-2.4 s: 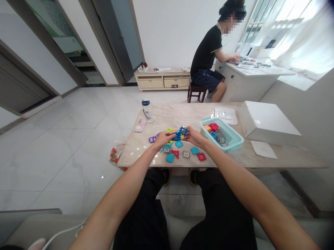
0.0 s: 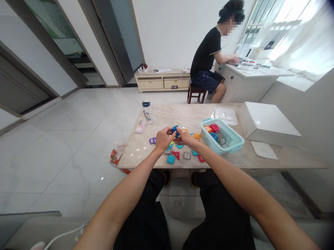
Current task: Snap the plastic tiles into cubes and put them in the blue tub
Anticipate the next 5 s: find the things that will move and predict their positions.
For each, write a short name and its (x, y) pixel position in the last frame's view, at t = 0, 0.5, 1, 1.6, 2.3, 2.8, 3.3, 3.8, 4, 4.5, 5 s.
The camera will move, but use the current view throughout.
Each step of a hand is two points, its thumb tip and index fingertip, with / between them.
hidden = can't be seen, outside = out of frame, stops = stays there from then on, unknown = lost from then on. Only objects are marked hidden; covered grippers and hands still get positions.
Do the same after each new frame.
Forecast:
blue plastic tile stack: (175, 131) (177, 136) (179, 140) (182, 138) (180, 136) stops
left hand: (176, 132)/(175, 131) (179, 135)/(177, 136) (179, 138)/(179, 138) (182, 140)/(181, 136) (185, 143)/(182, 133) stops
right hand: (176, 128)/(173, 137) (176, 132)/(174, 138) (174, 133)/(174, 139) (178, 131)/(175, 138) (177, 131)/(172, 134) (175, 133)/(173, 135) stops

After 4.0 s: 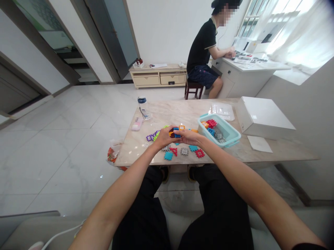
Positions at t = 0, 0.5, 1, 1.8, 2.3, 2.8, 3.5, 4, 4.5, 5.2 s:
blue plastic tile stack: (176, 133) (176, 132) (175, 132) (177, 127) (174, 132) (174, 133) (178, 135) (177, 131) (175, 131) (221, 122)
left hand: (181, 139)/(179, 129) (180, 138)/(178, 129) (180, 138)/(178, 129) (172, 128)/(175, 134) (175, 131)/(176, 133) (176, 131)/(176, 134) (182, 141)/(182, 130) (184, 138)/(180, 128) (180, 131)/(179, 134) (184, 124)/(185, 130)
right hand: (173, 132)/(173, 134) (173, 133)/(172, 135) (173, 131)/(173, 134) (173, 131)/(174, 130) (171, 138)/(170, 130) (170, 140)/(169, 130) (176, 130)/(175, 134) (177, 126)/(175, 133) (176, 138)/(175, 122) (213, 127)/(218, 121)

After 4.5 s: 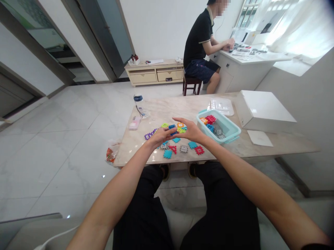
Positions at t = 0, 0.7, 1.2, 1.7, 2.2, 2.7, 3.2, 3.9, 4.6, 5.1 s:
blue plastic tile stack: (173, 129) (220, 117) (218, 122) (216, 123) (218, 127) stops
left hand: (178, 129)/(177, 132) (182, 121)/(184, 128) (183, 124)/(183, 128) (179, 124)/(178, 128) (160, 120)/(160, 120) (153, 133)/(152, 133) (155, 143)/(156, 142) (157, 134)/(156, 136) (157, 133)/(156, 131) (157, 137)/(157, 135)
right hand: (174, 137)/(173, 119) (213, 123)/(217, 117) (218, 128)/(218, 123) (217, 125)/(216, 120) (219, 118)/(219, 112) (166, 139)/(167, 132) (158, 142)/(158, 133) (162, 139)/(161, 133) (177, 137)/(174, 135) (174, 139)/(167, 136)

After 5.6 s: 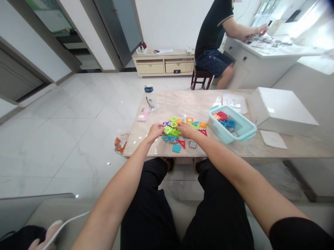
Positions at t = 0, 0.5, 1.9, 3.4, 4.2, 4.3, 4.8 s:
left hand: (166, 129)/(165, 127) (166, 132)/(166, 129) (177, 131)/(176, 131) (176, 122)/(176, 125) (162, 121)/(163, 124) (163, 121)/(163, 124) (162, 121)/(164, 126)
right hand: (181, 134)/(176, 129) (176, 133)/(180, 128) (177, 137)/(175, 128) (176, 130)/(177, 122) (181, 131)/(179, 128) (182, 131)/(179, 129) (177, 134)/(176, 132)

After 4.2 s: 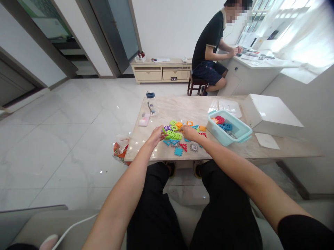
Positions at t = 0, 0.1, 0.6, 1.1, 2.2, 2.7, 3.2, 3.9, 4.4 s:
lime green plastic tile stack: (168, 133) (167, 133) (168, 132) (174, 125) (182, 128) (164, 127) (170, 130) (177, 128) (182, 127)
left hand: (165, 125)/(165, 128) (165, 125)/(165, 128) (164, 125)/(166, 130) (178, 126)/(173, 122) (187, 131)/(185, 123) (170, 128)/(163, 123) (174, 134)/(169, 128) (180, 133)/(178, 125) (186, 132)/(183, 125)
right hand: (182, 134)/(180, 132) (183, 135)/(180, 133) (179, 138)/(177, 135) (180, 125)/(180, 128) (182, 124)/(180, 128) (179, 136)/(178, 135) (176, 139)/(175, 135) (181, 127)/(181, 130) (183, 126)/(181, 129)

